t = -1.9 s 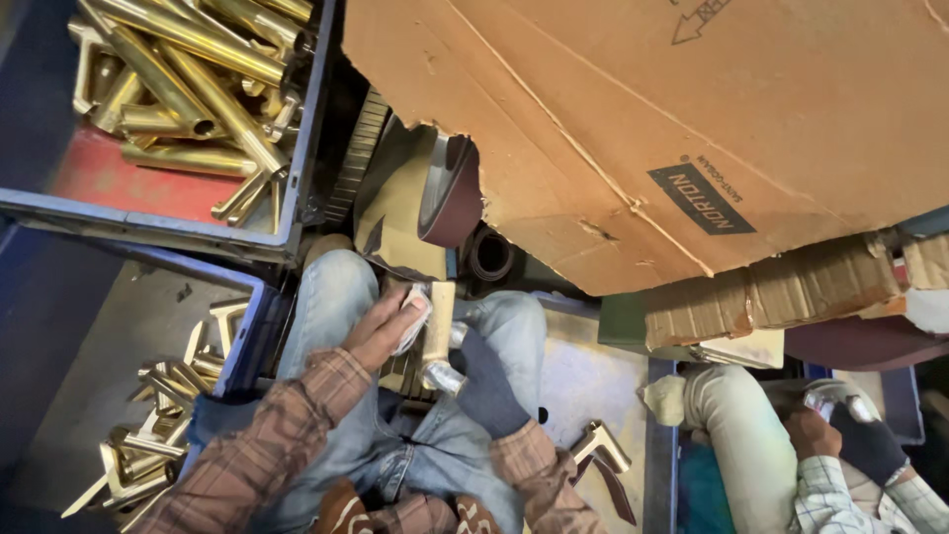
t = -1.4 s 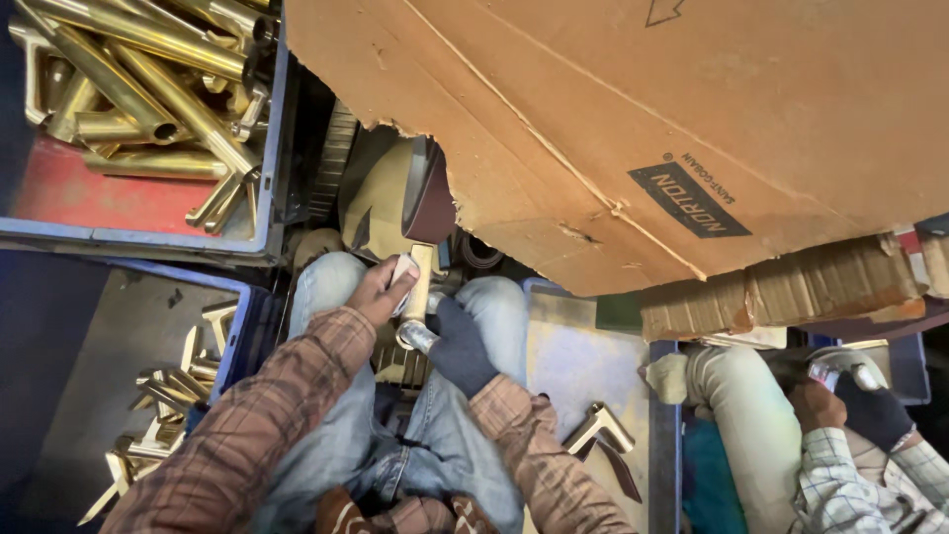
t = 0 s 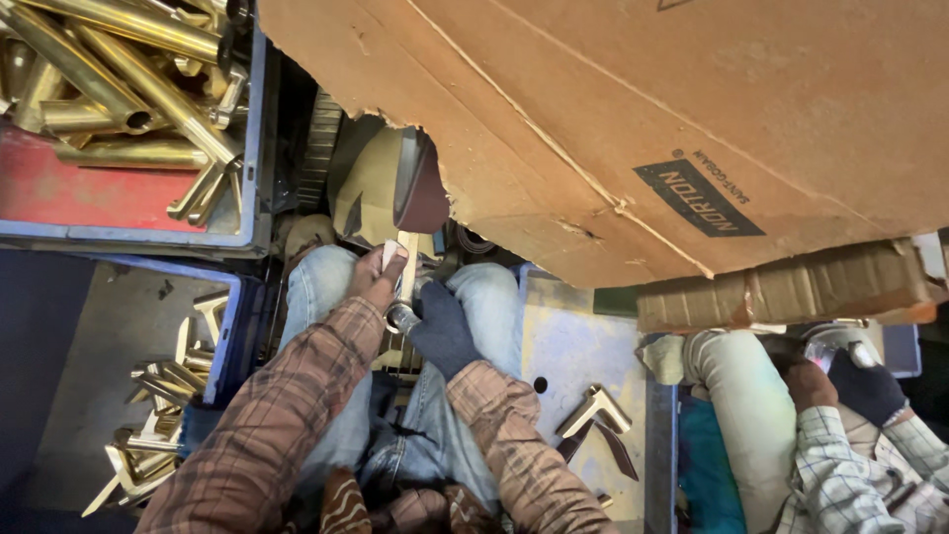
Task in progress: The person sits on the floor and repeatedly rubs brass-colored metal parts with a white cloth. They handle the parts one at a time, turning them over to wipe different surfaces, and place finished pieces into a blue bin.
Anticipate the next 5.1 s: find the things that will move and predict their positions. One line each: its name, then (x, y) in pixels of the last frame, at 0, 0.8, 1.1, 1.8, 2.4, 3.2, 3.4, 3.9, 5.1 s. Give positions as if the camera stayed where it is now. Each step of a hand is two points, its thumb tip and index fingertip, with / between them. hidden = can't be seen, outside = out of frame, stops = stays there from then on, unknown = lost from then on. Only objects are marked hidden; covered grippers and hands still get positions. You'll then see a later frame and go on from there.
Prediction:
brass faucet body: (405, 279) (406, 276) (403, 277) (389, 347) (406, 356) (425, 310) (428, 295) (419, 262) (412, 247)
white cloth rag: (390, 255) (392, 253) (390, 253) (388, 358) (376, 367) (363, 314) (364, 297) (366, 275) (366, 262)
left hand: (406, 256)/(411, 253) (407, 255)/(412, 250) (403, 256)/(410, 252) (402, 364)/(385, 331) (366, 338)/(377, 341) (352, 309)/(369, 282) (354, 298)/(370, 279) (356, 263)/(367, 255) (360, 246)/(371, 248)
right hand: (398, 310)/(411, 296) (395, 310)/(406, 296) (391, 309)/(403, 297) (414, 366)/(402, 327) (410, 398)/(435, 346) (469, 305)/(440, 297) (467, 281)/(432, 291) (449, 276)/(443, 260) (451, 235)/(435, 238)

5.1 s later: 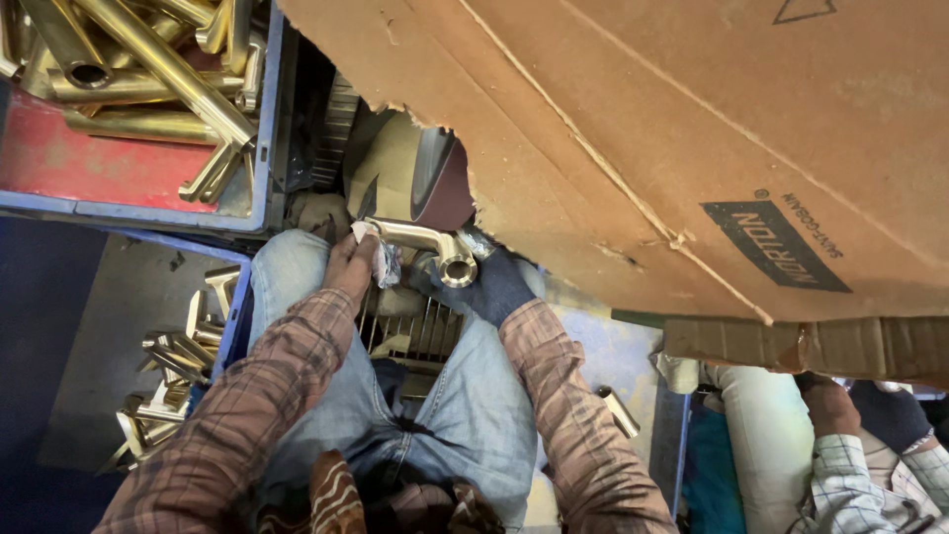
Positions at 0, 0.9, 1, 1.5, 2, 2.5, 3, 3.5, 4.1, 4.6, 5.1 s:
brass faucet body: (427, 243) (423, 241) (423, 238) (425, 238) (434, 240) (445, 244) (451, 246) (460, 246) (465, 250) (472, 354) (467, 393)
white cloth rag: (378, 254) (377, 248) (378, 247) (379, 247) (388, 248) (398, 249) (404, 251) (409, 252) (419, 257) (413, 327) (410, 369)
left hand: (372, 236)/(384, 240) (373, 229)/(382, 233) (373, 229)/(384, 231) (377, 227)/(388, 228) (386, 228)/(397, 229) (396, 232)/(404, 235) (402, 235)/(409, 238) (410, 236)/(417, 234) (418, 239)/(426, 242) (406, 316)/(427, 303) (404, 362)/(428, 338)
right hand: (469, 235)/(453, 236) (468, 231)/(446, 234) (468, 230)/(444, 233) (473, 232)/(455, 231) (479, 243)/(459, 237) (466, 276)/(463, 254) (502, 250)/(479, 243) (473, 280)/(477, 264) (519, 248)/(488, 252) (483, 396)/(488, 350) (465, 435)/(486, 387)

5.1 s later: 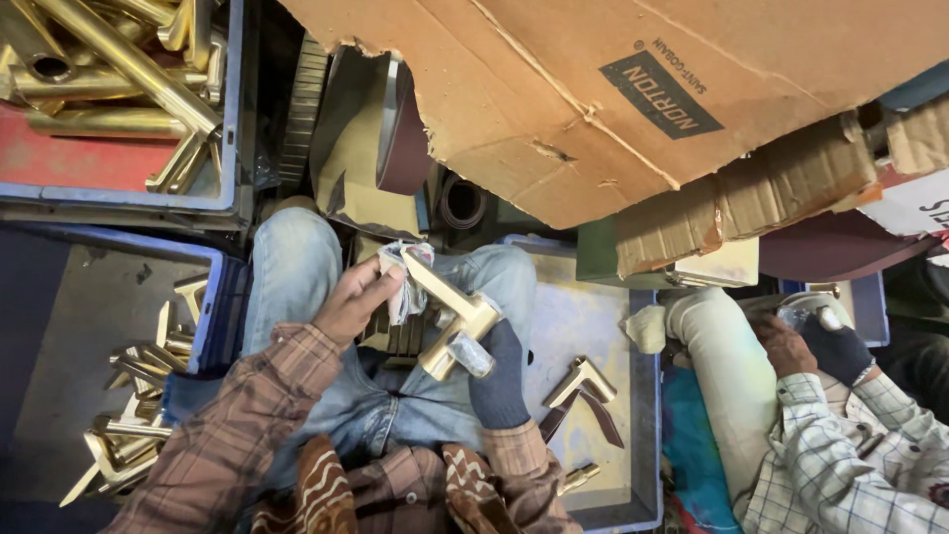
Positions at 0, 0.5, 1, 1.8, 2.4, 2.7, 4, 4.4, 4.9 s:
brass faucet body: (455, 303) (460, 243) (452, 210) (431, 200) (416, 199) (413, 197) (426, 230) (407, 209) (406, 200)
white cloth rag: (403, 283) (400, 241) (407, 221) (387, 213) (373, 211) (370, 212) (377, 241) (357, 226) (363, 212)
left hand: (398, 273)/(418, 259) (389, 228)/(404, 219) (400, 202)/(409, 209) (381, 196)/(389, 205) (363, 195)/(373, 198) (360, 195)/(371, 196) (363, 228)/(379, 220) (356, 220)/(364, 205) (368, 206)/(367, 192)
right hand: (456, 338)/(472, 301) (467, 266)/(483, 232) (466, 226)/(473, 215) (445, 211)/(472, 209) (427, 207)/(442, 201) (425, 206)/(438, 204) (438, 249)/(471, 213) (416, 227)/(448, 190) (413, 219)/(439, 188)

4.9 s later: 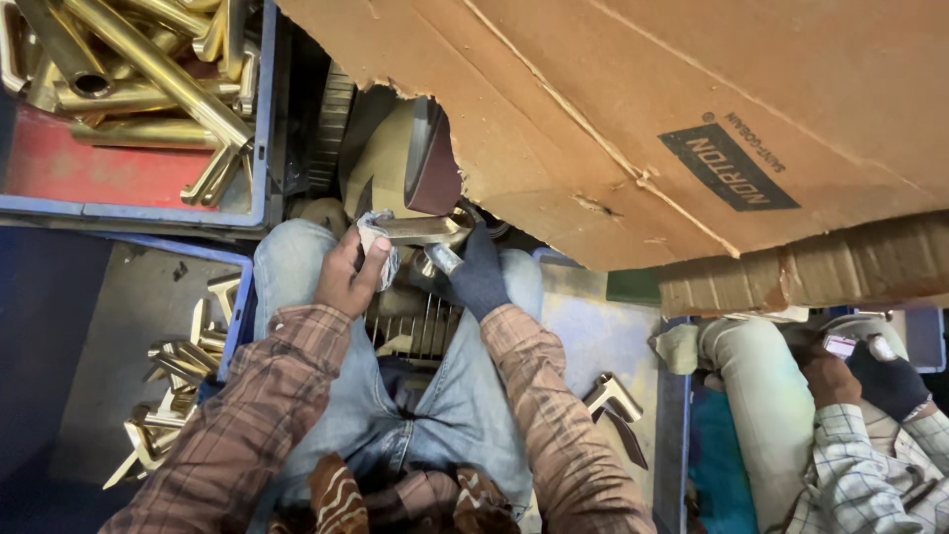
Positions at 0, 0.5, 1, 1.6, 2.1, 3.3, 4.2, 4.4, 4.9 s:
brass faucet body: (424, 231) (426, 228) (424, 221) (425, 218) (427, 217) (442, 307) (462, 341) (467, 316) (475, 262)
white cloth rag: (378, 248) (381, 236) (377, 228) (378, 226) (382, 229) (374, 294) (390, 357) (398, 322) (423, 270)
left hand: (384, 243)/(383, 225) (383, 223)/(386, 211) (373, 207)/(387, 209) (369, 199)/(386, 211) (369, 199)/(385, 211) (368, 298)/(386, 276) (377, 345)/(410, 325) (396, 331)/(411, 292) (424, 274)/(434, 253)
right hand: (431, 249)/(460, 215) (433, 244)/(458, 228) (432, 238)/(456, 229) (431, 229)/(453, 221) (431, 225)/(446, 228) (445, 341)/(486, 286) (466, 362)/(495, 308) (474, 339)/(492, 295) (481, 287)/(493, 254)

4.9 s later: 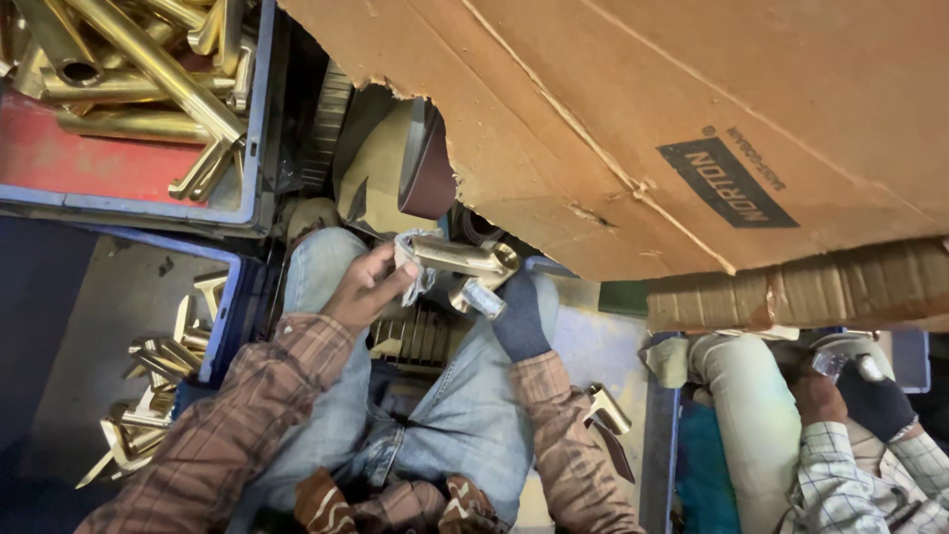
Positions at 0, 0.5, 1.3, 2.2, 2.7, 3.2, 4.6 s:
brass faucet body: (466, 261) (465, 244) (459, 239) (455, 235) (460, 236) (449, 235) (431, 238)
white cloth rag: (412, 267) (421, 259) (420, 252) (420, 247) (422, 247) (414, 247) (400, 249)
left hand: (413, 271)/(424, 251) (414, 245)/(425, 242) (414, 229)/(423, 233) (414, 221)/(420, 231) (415, 225)/(422, 234) (407, 224)/(412, 235) (393, 222)/(395, 237)
right hand: (470, 286)/(485, 254) (473, 271)/(504, 238) (467, 261)/(488, 243) (476, 271)/(485, 261) (471, 259)/(484, 248) (474, 270)/(479, 262) (454, 285)/(469, 270)

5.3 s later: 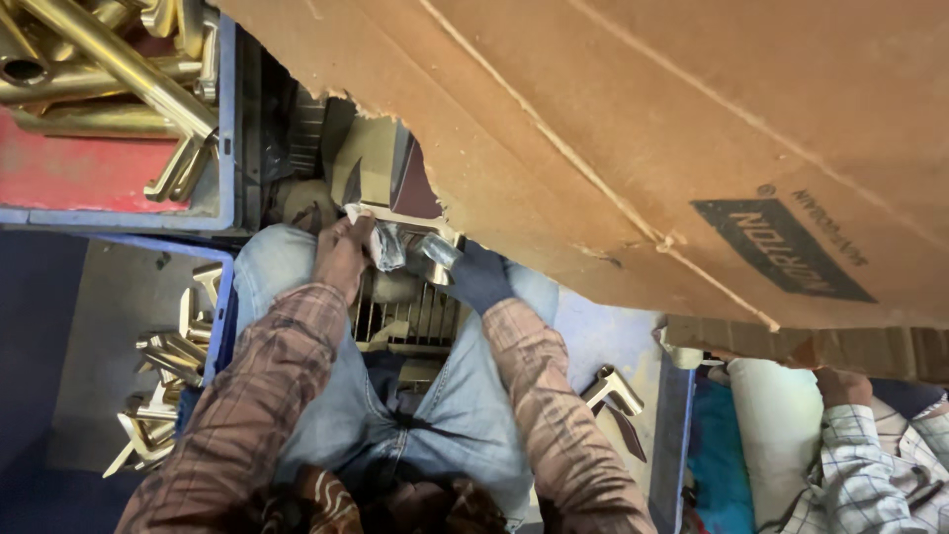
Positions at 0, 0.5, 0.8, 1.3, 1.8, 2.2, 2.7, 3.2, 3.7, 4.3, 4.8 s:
brass faucet body: (418, 224) (426, 220) (410, 220) (414, 221) (428, 313) (449, 406) (429, 467) (394, 487) (472, 357) (451, 295) (454, 252)
white cloth rag: (383, 240) (380, 242) (376, 237) (376, 243) (373, 311) (366, 376) (421, 386) (462, 424) (383, 339) (405, 276) (414, 262)
left hand: (368, 215)/(378, 221) (366, 224)/(374, 222) (360, 213)/(370, 217) (357, 219)/(371, 221) (357, 295)/(379, 273) (343, 361)/(385, 329) (418, 402)/(440, 389) (459, 435)/(468, 423) (383, 337)/(398, 314) (408, 304)/(411, 255) (418, 256)/(427, 248)
right hand: (443, 275)/(457, 261) (435, 247)/(458, 223) (429, 267)/(444, 249) (431, 248)/(445, 238) (431, 367)/(465, 314) (437, 448)/(479, 401) (399, 527)/(413, 462) outside/(368, 500) (438, 393)/(456, 362) (457, 300)/(464, 261) (484, 279)/(485, 254)

